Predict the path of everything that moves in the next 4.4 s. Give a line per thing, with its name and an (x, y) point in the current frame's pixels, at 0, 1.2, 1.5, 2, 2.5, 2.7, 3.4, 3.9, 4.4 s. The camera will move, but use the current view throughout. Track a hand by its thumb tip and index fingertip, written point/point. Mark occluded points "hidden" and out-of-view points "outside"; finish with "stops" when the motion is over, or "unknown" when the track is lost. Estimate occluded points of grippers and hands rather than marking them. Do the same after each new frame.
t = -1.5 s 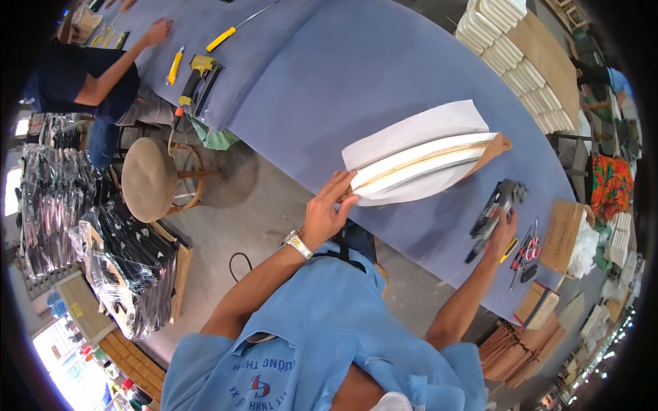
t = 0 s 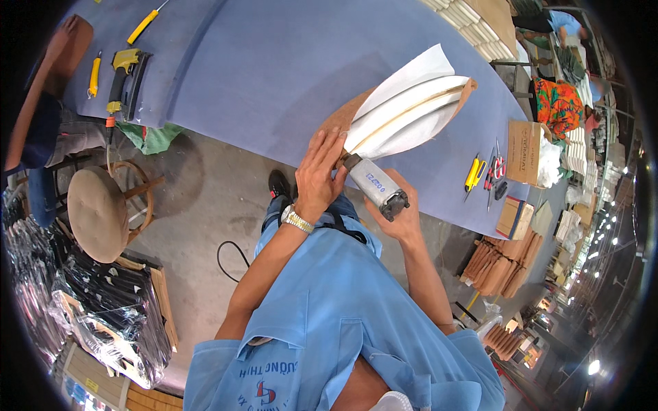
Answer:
brown upholstered chair back with white lining: (401, 111) (392, 124) (400, 122) (398, 117) (373, 106) (374, 108) (412, 109) (403, 108) (417, 101)
silver pneumatic staple gun: (376, 187) (374, 210) (380, 203) (441, 167) stops
left hand: (336, 167)/(343, 134) (340, 179)/(344, 150) (342, 172)/(338, 138) (338, 167)/(325, 139) (307, 130)/(292, 120) (313, 90)/(320, 84) (426, 122)/(391, 89) (388, 89)/(373, 73) (397, 36)/(396, 27)
right hand: (365, 203)/(373, 179) (363, 220)/(369, 196) (370, 215)/(379, 191) (440, 165)/(449, 152) (386, 81)/(387, 78) (407, 95)/(403, 94) (420, 119)/(409, 119) (457, 170)/(462, 170) (458, 179)/(464, 174)

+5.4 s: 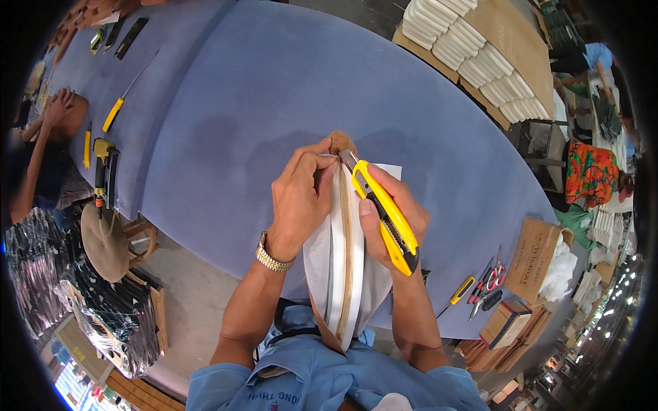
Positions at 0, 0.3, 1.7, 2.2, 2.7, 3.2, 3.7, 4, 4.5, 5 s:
brown upholstered chair back with white lining: (344, 247) (346, 243) (341, 245) (341, 242) (346, 244) (350, 242) (350, 242) (353, 243) (351, 234) (318, 225)
yellow utility knife: (383, 214) (377, 212) (371, 225) (386, 209) (376, 210) (377, 209) (374, 209) (379, 210) (416, 231) (423, 239)
left hand: (328, 166)/(326, 162) (328, 165)/(326, 162) (326, 175)/(321, 170) (333, 184)/(336, 179) (327, 178)/(323, 174) (332, 177)/(325, 173) (333, 176)/(325, 171) (332, 177)/(323, 172) (325, 168)/(318, 165) (286, 211)/(286, 210)
right hand: (367, 199)/(374, 168) (360, 197)/(364, 167) (354, 210)/(355, 188) (369, 195)/(368, 176) (358, 195)/(358, 177) (361, 194)/(360, 177) (358, 190)/(358, 174) (360, 193)/(363, 176) (405, 210)/(409, 192) (447, 260)/(457, 235)

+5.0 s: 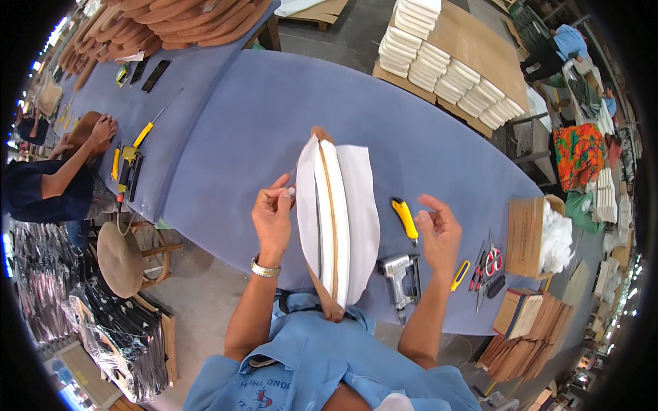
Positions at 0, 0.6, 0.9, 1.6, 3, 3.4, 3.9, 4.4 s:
brown upholstered chair back with white lining: (334, 221) (334, 221) (334, 221) (334, 221) (288, 214) (268, 193) (288, 246) (287, 232)
left hand: (285, 191)/(285, 192) (252, 254)/(254, 254) (236, 286)/(237, 286) (254, 320)/(251, 319) (260, 272)/(252, 255) (229, 219)/(207, 194) (306, 302)/(309, 251) (259, 197)/(269, 194)

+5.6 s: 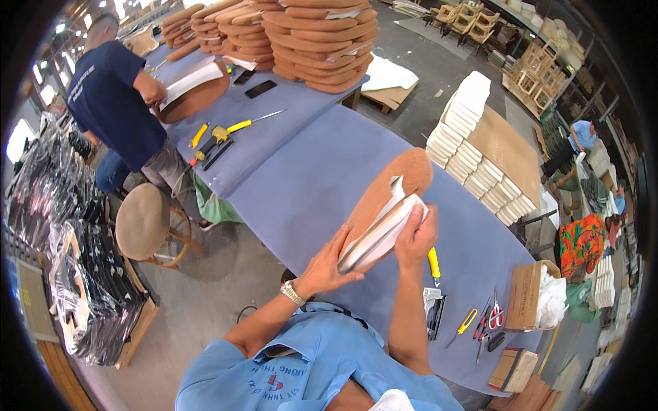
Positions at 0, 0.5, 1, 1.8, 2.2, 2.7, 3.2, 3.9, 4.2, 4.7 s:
brown upholstered chair back with white lining: (382, 216) (364, 246) (493, 242) (450, 222) (450, 230) (460, 237) (462, 237) (471, 204) (471, 175) (474, 190)
yellow utility knife: (434, 264) (434, 264) (434, 264) (434, 264) (434, 264) (434, 264) (434, 264) (423, 261) (483, 243) (429, 253)
left hand: (363, 277)/(344, 225) (352, 276)/(350, 245) (404, 253)/(420, 218) (402, 259)/(412, 234) (404, 249)/(416, 241) (405, 240)/(408, 237) (409, 248)/(417, 239) (398, 223)/(396, 225) (407, 216)/(406, 221) (407, 222)/(405, 225)
right hand: (415, 207)/(411, 208) (424, 229)/(416, 225) (417, 250)/(407, 252) (410, 254)/(418, 251) (411, 254)/(410, 261) (408, 253)/(404, 260) (409, 254)/(404, 260) (420, 268)/(430, 266) (489, 234)/(487, 229) (416, 244)/(425, 240)

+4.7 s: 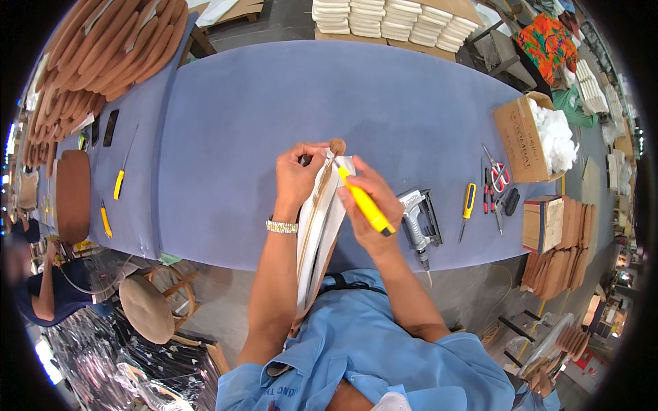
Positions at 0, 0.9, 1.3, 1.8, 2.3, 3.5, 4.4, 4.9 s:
yellow utility knife: (365, 200) (336, 207) (336, 209) (340, 206) (335, 209) (399, 196) (419, 185) (419, 185)
left hand: (322, 150)/(324, 155) (313, 159)/(317, 157) (316, 161)/(318, 158) (314, 160)/(318, 158) (317, 158)/(319, 157) (335, 183)/(328, 150) (358, 226)/(358, 175) (347, 220)/(360, 181)
right hand: (342, 190)/(351, 179) (327, 205)/(330, 192) (324, 205)/(330, 190) (327, 203)/(328, 191) (324, 214)/(323, 194) (392, 198)/(394, 182) (373, 184)/(371, 208) (372, 188)/(364, 211)

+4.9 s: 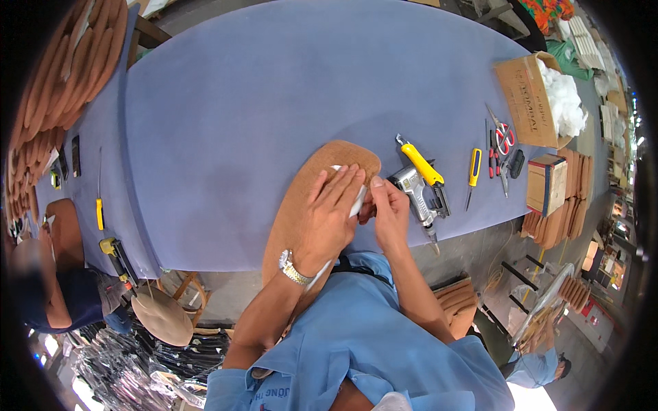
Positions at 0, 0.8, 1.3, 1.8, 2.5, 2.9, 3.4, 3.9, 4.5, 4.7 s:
brown upholstered chair back with white lining: (314, 221) (318, 225) (309, 231) (314, 233) (326, 233) (328, 225) (323, 206) (317, 198) (326, 220) (327, 219)
silver pneumatic staple gun: (419, 192) (419, 192) (419, 192) (419, 192) (408, 185) (406, 212) (401, 208) (393, 207) (392, 215) (388, 214)
left hand: (350, 214)/(360, 171) (343, 198)/(347, 169) (348, 158)/(353, 135) (350, 181)/(341, 139) (358, 180)/(348, 139) (349, 187)/(348, 144) (346, 195)/(352, 146) (349, 197)/(349, 146) (333, 193)/(344, 145) (332, 194)/(345, 145)
right hand: (374, 177)/(367, 202) (353, 177)/(356, 197) (349, 173)/(341, 187) (353, 179)/(347, 188) (404, 203)/(419, 171) (395, 231)/(396, 184) (387, 228)/(390, 183) (378, 223)/(381, 181) (374, 233)/(382, 185) (371, 231)/(377, 184)

